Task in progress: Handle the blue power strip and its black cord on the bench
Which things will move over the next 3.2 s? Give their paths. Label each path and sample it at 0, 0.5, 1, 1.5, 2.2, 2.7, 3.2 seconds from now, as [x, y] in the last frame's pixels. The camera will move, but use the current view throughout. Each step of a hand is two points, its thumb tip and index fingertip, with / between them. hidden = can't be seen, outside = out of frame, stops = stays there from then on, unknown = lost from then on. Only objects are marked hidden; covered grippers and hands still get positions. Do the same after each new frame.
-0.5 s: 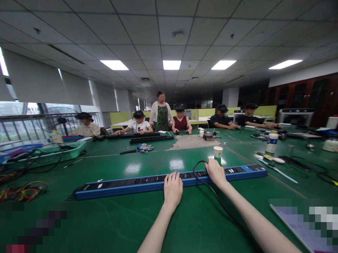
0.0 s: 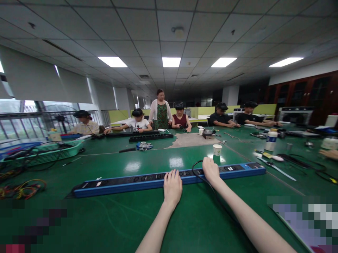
black power cord plug: [204, 163] [207, 163] [206, 163] [214, 155] [226, 164] [221, 165] [221, 168]
right hand: [207, 163]/[206, 163] [206, 163]/[209, 163] [205, 163]/[208, 164] [214, 154]/[215, 155] [227, 164]/[226, 162] [223, 166]/[220, 165] [225, 166]/[221, 166]

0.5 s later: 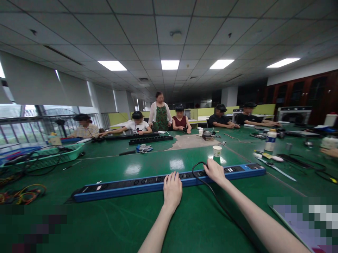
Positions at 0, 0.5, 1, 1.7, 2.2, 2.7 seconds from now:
black power cord plug: [206, 165] [205, 165] [213, 157] [225, 165] [220, 167] [220, 170]
right hand: [205, 165]/[208, 165] [204, 165]/[207, 166] [213, 157]/[214, 157] [226, 166]/[225, 164] [222, 168]/[220, 167] [224, 168]/[221, 168]

